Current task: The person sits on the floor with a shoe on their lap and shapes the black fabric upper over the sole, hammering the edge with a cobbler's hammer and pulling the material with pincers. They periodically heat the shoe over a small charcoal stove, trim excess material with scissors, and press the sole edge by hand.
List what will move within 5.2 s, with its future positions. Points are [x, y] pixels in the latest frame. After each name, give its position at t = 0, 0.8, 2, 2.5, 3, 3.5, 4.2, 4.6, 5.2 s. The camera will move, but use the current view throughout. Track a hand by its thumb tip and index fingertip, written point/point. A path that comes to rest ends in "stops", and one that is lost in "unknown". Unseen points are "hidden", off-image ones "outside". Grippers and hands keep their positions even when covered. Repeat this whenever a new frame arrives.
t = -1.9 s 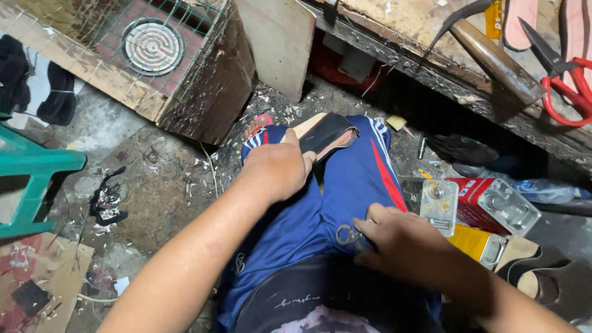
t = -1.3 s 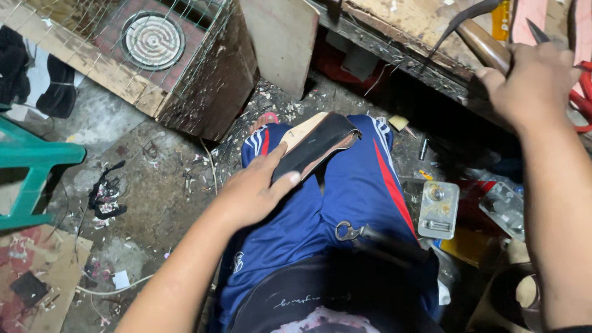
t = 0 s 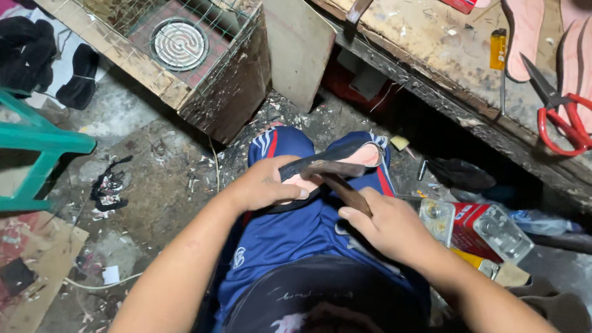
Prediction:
black shoe on a last: [319, 172] [315, 173] [320, 163] [321, 152] [323, 151] [316, 163] [326, 169] [293, 133] [272, 163]
gray-handled pincers: [370, 248] [370, 248] [370, 248] [370, 248] [370, 248] [370, 248] [370, 248] [370, 248] [362, 218]
wooden-handled cobbler's hammer: [347, 192] [393, 187] [359, 173] [378, 163] [336, 168] [363, 190] [488, 87] [473, 91] [473, 91]
left hand: [302, 196]/[312, 172] [300, 193]/[308, 173] [297, 177]/[304, 153] [298, 177]/[301, 142] [299, 178]/[301, 143] [299, 179]/[305, 161] [323, 190]/[326, 140] [288, 166]/[291, 123] [250, 150]/[280, 142]
right hand: [349, 216]/[362, 206] [353, 209]/[359, 204] [358, 187]/[362, 170] [372, 188]/[381, 155] [341, 195]/[341, 157] [345, 202]/[345, 160] [478, 117]/[501, 84] [395, 200]/[405, 181] [357, 225]/[346, 204]

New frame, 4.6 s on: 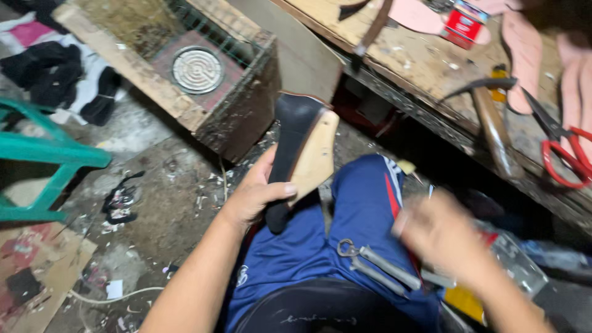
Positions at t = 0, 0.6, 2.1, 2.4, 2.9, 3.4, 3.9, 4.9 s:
black shoe on a last: [300, 157] [279, 185] [236, 219] [249, 225] [232, 197] [230, 191] [245, 204] [241, 197]
gray-handled pincers: [377, 265] [364, 244] [297, 268] [291, 260] [227, 272] [219, 272] [239, 292] [277, 258]
left hand: [294, 189]/[299, 147] [258, 171]/[288, 164] [174, 175]/[211, 172] [184, 172]/[203, 181] [198, 140]/[220, 160] [201, 144]/[220, 164] [221, 157]/[240, 175] [196, 130]/[214, 151]
right hand: [400, 226]/[409, 206] [361, 249]/[350, 227] [302, 286]/[290, 248] [309, 285]/[294, 254] [255, 268]/[233, 253] [241, 238]/[213, 246] [263, 254]/[230, 265] [296, 274]/[280, 274]

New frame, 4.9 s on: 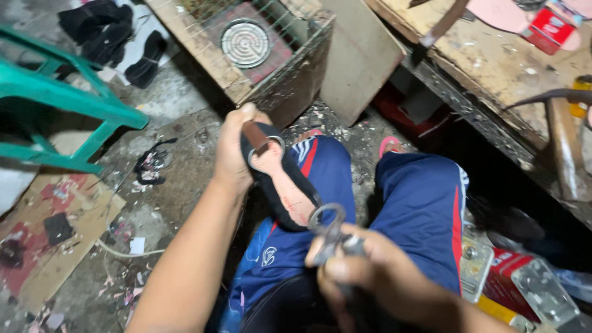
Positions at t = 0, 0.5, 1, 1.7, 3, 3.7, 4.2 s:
black shoe on a last: [279, 178] [289, 190] [197, 136] [229, 60] [226, 56] [226, 52] [194, 140]
gray-handled pincers: [337, 245] [472, 79] [444, 170] [449, 185] [447, 192] [449, 193] [444, 183]
left hand: [246, 103]/[259, 127] [278, 210]/[318, 181] [215, 144]/[215, 134] [224, 79]/[205, 73] [241, 76]/[205, 65] [242, 74]/[206, 61] [191, 132]/[201, 132]
right hand: [335, 264]/[315, 261] [466, 57]/[452, 65] [429, 178]/[440, 155] [427, 178]/[433, 155] [431, 183]/[434, 162] [431, 184]/[436, 159] [432, 189]/[446, 172]

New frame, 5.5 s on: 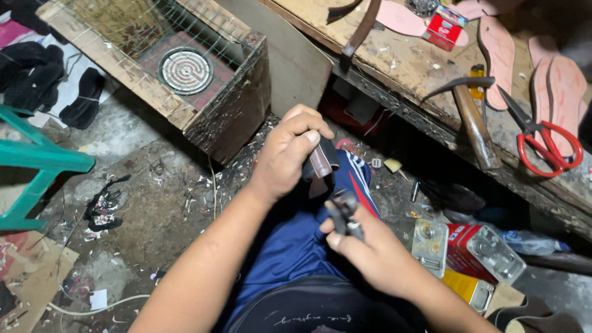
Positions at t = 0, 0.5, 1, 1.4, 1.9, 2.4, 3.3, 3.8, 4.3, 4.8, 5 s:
black shoe on a last: [318, 165] [332, 181] [330, 193] [330, 192] [303, 182] [314, 189] [313, 187] [309, 183] [301, 184] [297, 190] [296, 188]
gray-handled pincers: [344, 217] [349, 221] [348, 239] [348, 229] [314, 229] [336, 213] [326, 208] [312, 209] [313, 214] [301, 220] [303, 217]
left hand: [314, 139]/[325, 139] [330, 163]/[337, 159] [331, 179]/[332, 173] [333, 210]/[338, 167] [291, 186]/[301, 153] [309, 207]/[320, 170] [313, 199]/[315, 170] [298, 198]/[307, 176] [290, 203]/[299, 185] [286, 208]/[290, 188] [283, 207]/[289, 186]
right hand: [340, 240]/[334, 214] [342, 236]/[350, 213] [341, 243]/[349, 236] [344, 237]/[354, 233] [308, 246]/[298, 233] [337, 235]/[320, 214] [331, 224]/[332, 203] [319, 219]/[329, 206] [303, 231]/[319, 216] [294, 228]/[312, 219] [291, 233]/[306, 222]

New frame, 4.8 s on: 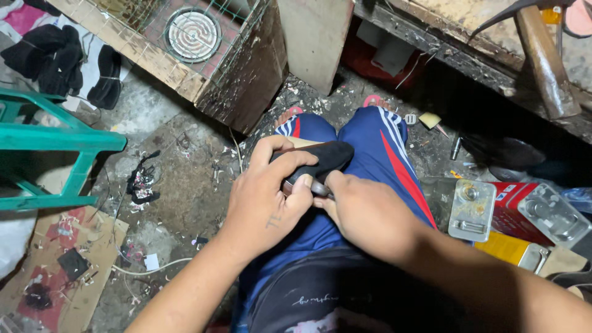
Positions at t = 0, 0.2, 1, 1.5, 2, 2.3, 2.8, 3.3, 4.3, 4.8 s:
black shoe on a last: [316, 161] [315, 159] [313, 159] [311, 161] [312, 162] [310, 163] [301, 151] [354, 161] [348, 162] [359, 150]
gray-handled pincers: [324, 191] [326, 188] [336, 220] [320, 194] [309, 196] [308, 197] [324, 238] [340, 233] stops
wooden-handled cobbler's hammer: [544, 57] [544, 57] [544, 57] [544, 57] [544, 57] [544, 57] [544, 57] [534, 42] [392, 172] [404, 193]
left hand: [305, 182]/[308, 159] [302, 181]/[307, 158] [289, 177]/[295, 156] [295, 186]/[298, 163] [293, 186]/[292, 161] [285, 188]/[284, 163] [248, 163]/[254, 148] [308, 163]/[316, 150] [327, 191]/[312, 143] [327, 185]/[312, 142]
right hand: [317, 200]/[336, 190] [313, 207]/[329, 193] [307, 208]/[309, 220] [314, 214]/[318, 200] [296, 208]/[299, 196] [300, 212]/[303, 208] [327, 258]/[314, 222] [504, 79]/[530, 55] [396, 200]/[390, 174] [365, 194]/[367, 171]

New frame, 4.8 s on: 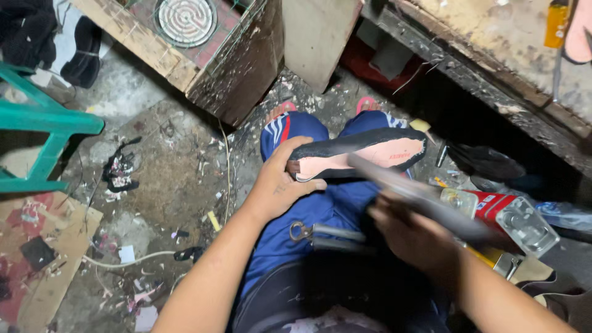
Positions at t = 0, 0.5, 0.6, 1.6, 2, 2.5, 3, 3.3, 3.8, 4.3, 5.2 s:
black shoe on a last: [355, 155] [361, 154] [352, 158] [295, 186] [290, 193] [349, 191] [356, 191] [364, 189] [369, 185] [375, 169] [359, 186]
gray-handled pincers: [331, 237] [331, 237] [331, 237] [359, 207] [370, 195] [423, 151] [425, 153] [413, 184] [409, 182] [401, 180] [399, 177]
wooden-handled cobbler's hammer: [407, 208] [348, 178] [372, 149] [570, 67] stops
left hand: [321, 189]/[308, 144] [326, 185]/[315, 138] [322, 188]/[312, 144] [253, 150]/[275, 109] [255, 142]/[284, 106] [385, 147]/[382, 129] [385, 170]/[383, 130] [387, 180]/[399, 134] [389, 185]/[402, 141] [390, 176]/[399, 141] [395, 170]/[403, 147]
right hand: [362, 203]/[365, 179] [351, 197]/[368, 180] [374, 182]/[390, 164] [344, 239]/[335, 201] [356, 219]/[361, 198] [387, 166]/[403, 145] [403, 162]/[410, 153] [405, 196]/[410, 172] [401, 190]/[406, 180] [401, 195]/[407, 185] [401, 185]/[407, 185]

